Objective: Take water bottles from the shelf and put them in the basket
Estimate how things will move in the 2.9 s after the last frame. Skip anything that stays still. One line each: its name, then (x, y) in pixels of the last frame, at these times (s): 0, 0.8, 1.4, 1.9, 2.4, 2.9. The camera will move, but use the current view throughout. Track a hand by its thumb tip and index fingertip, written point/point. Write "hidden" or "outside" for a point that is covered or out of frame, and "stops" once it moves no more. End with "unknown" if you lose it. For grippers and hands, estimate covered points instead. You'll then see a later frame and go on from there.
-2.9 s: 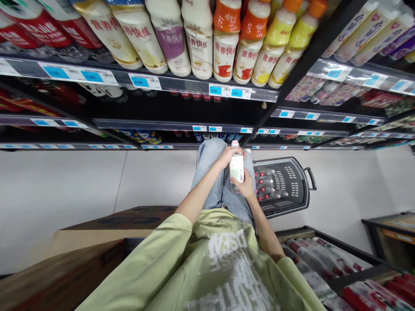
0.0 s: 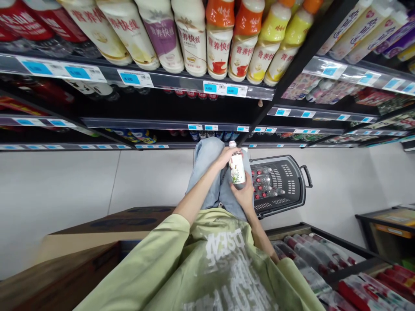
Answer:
left hand: (242, 148)/(240, 153) (246, 152)/(244, 155) (242, 151)/(238, 151) (244, 160)/(240, 151) (244, 160)/(237, 152) (244, 176)/(245, 161)
right hand: (231, 183)/(242, 171) (253, 183)/(246, 177) (228, 178)/(239, 169) (238, 167)/(238, 169) (231, 147)/(237, 150) unknown

